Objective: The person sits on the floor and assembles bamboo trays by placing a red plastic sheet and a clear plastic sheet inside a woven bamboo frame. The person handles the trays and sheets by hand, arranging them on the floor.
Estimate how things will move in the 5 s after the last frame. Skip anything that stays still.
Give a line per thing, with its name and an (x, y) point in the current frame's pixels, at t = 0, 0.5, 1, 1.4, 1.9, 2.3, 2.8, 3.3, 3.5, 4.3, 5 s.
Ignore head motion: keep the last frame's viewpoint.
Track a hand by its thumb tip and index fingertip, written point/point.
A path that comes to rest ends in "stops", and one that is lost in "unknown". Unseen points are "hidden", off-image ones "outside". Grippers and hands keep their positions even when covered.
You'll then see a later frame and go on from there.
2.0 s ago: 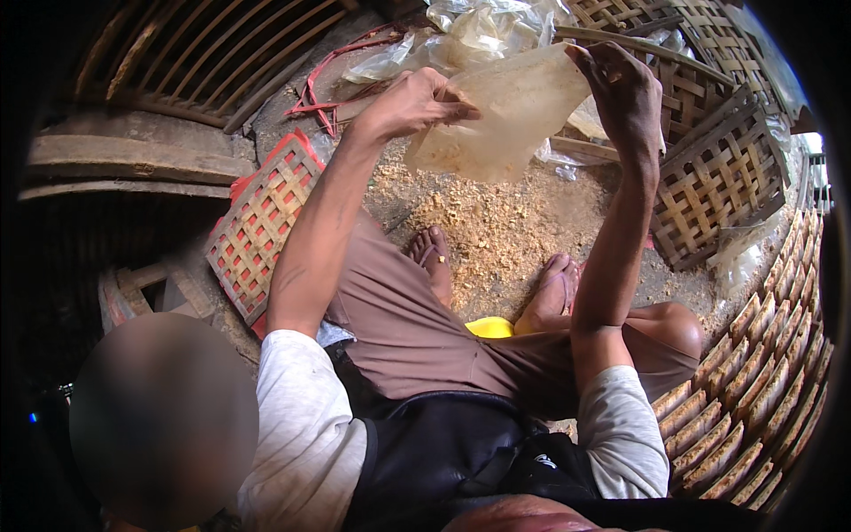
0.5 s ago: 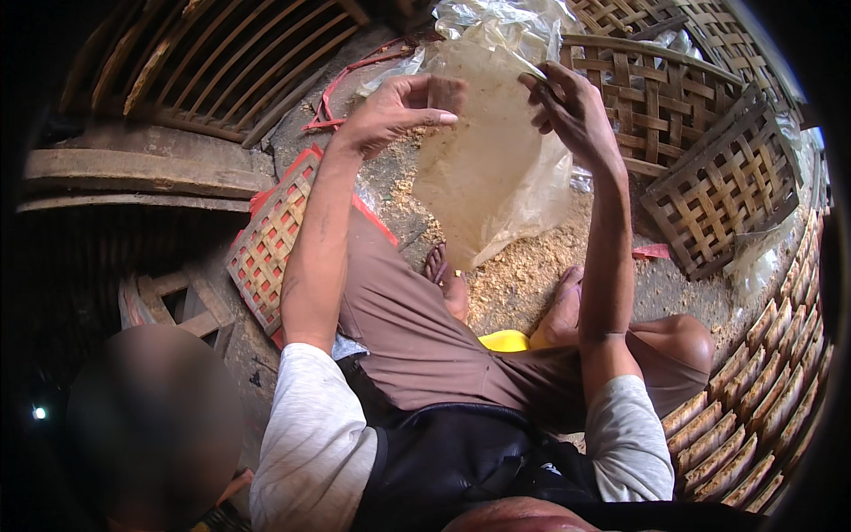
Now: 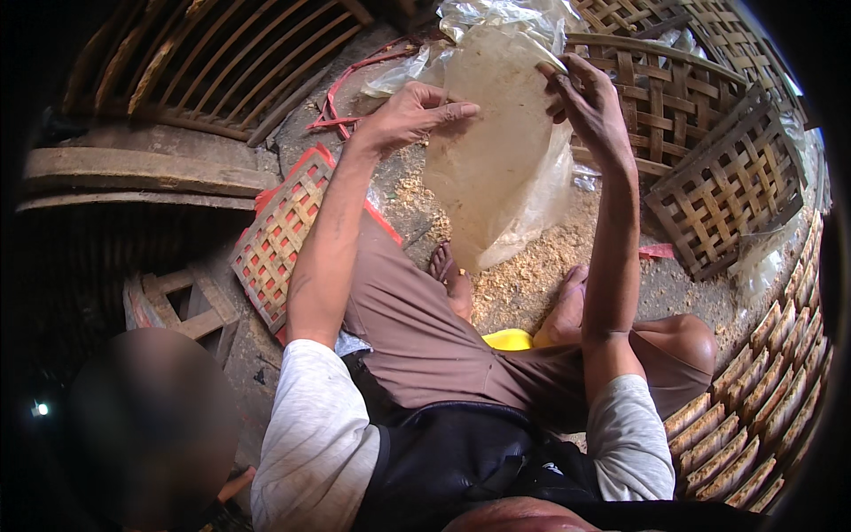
translucent plastic sheet: (500, 146) (508, 144) (504, 159) (481, 156) (484, 143) (492, 151) (509, 130) (511, 126) (513, 125) (470, 157) (516, 133)
left hand: (469, 125)/(474, 112) (463, 111)/(474, 92) (470, 77)/(475, 60) (467, 80)/(476, 74) (473, 122)/(476, 111) (489, 129)/(488, 114) (460, 120)/(465, 114) (457, 92)/(460, 96) (470, 106)/(471, 102) (471, 109)/(480, 97) (472, 130)/(469, 122)
right hand: (551, 71)/(542, 66) (557, 65)/(552, 65) (534, 80)/(530, 80) (533, 71)/(529, 76) (555, 60)/(546, 63) (545, 68)/(537, 70) (596, 56)/(584, 55) (608, 59)/(596, 61) (608, 58)/(596, 62) (529, 92)/(516, 80) (579, 62)/(564, 55)

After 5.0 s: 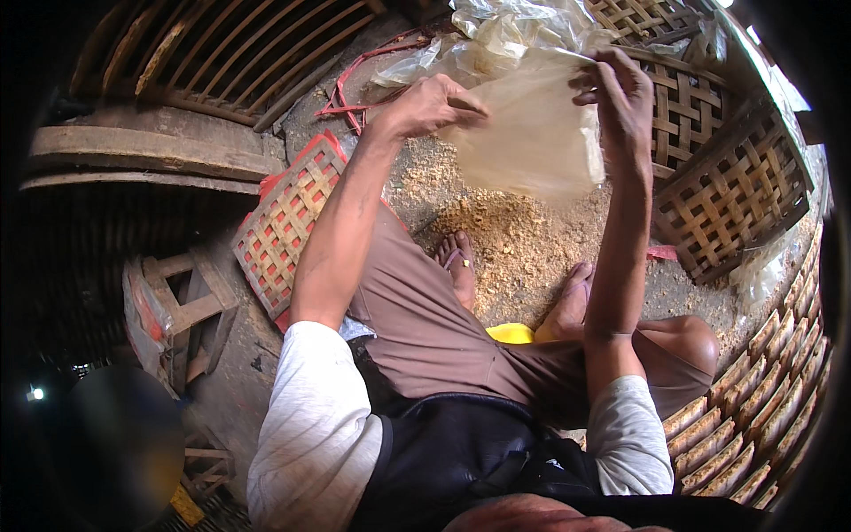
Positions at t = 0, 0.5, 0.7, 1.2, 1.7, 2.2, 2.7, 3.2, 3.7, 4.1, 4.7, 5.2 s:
translucent plastic sheet: (529, 126) (510, 149) (509, 155) (516, 137) (515, 121) (416, 150) (221, 253) (278, 224) (276, 230) (252, 234) (253, 228) (248, 234)
left hand: (486, 121)/(482, 114) (496, 110)/(501, 99) (496, 132)/(495, 118) (476, 120)/(476, 112) (405, 88)/(401, 82) (335, 121)/(331, 112) (248, 279)/(245, 266) (281, 304)/(275, 300) (270, 303)/(261, 296) (339, 239)/(313, 231) (357, 212)/(347, 204) (358, 208)/(356, 202)
right hand: (594, 61)/(580, 53) (503, 93)/(507, 86) (517, 86)/(517, 84) (623, 56)/(614, 49) (651, 67)/(645, 67) (563, 80)/(562, 81) (372, 211)/(368, 210) (469, 220)/(469, 221) (478, 221)/(477, 225) (479, 225)/(478, 228) stops

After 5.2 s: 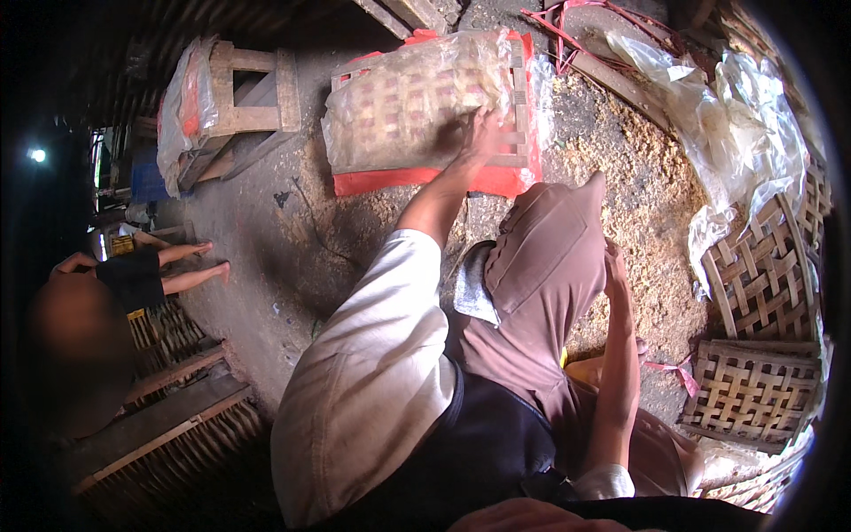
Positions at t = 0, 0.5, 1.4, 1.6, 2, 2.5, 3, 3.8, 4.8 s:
translucent plastic sheet: (416, 100) (564, 139) stops
woven bamboo tray: (751, 392) (751, 392) (751, 392) (752, 395) (750, 391) (749, 405) (791, 410) (795, 220) (766, 321)
left hand: (497, 124)/(500, 118) (499, 122)/(499, 111) (660, 261)/(674, 239) (685, 224)/(683, 196) (675, 220)/(676, 193) (678, 213)/(679, 186) (720, 223)/(728, 190) (749, 114)/(747, 69) (751, 146)/(738, 107)
right hand: (593, 236)/(587, 235) (603, 219)/(600, 220) (740, 324)/(748, 347) (740, 328)/(751, 352) (734, 322)/(748, 351) (745, 333)/(757, 357) (781, 311)/(798, 357) (651, 204)/(688, 191) (801, 283)/(811, 270)

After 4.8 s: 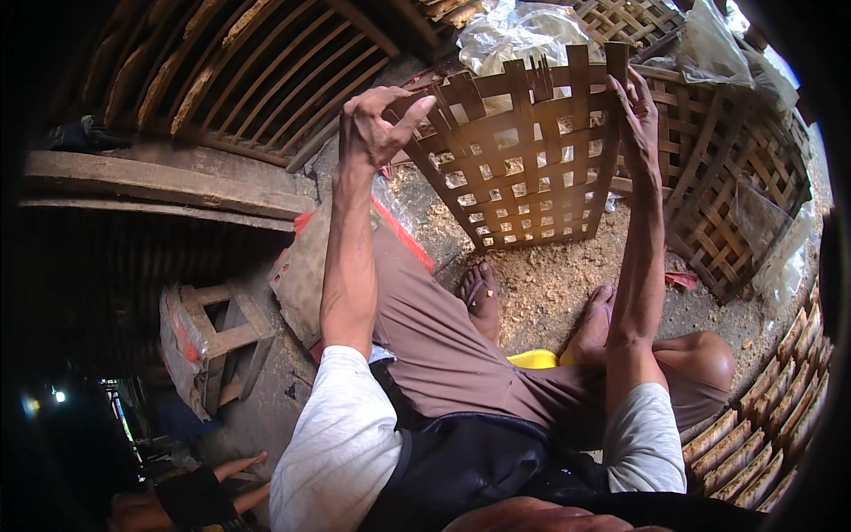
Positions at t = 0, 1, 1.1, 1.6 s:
left hand: (425, 104)/(407, 96) (429, 71)/(429, 86) (427, 70)/(430, 88) (427, 78)/(437, 88)
right hand: (606, 83)/(610, 62) (606, 91)/(601, 87) stops

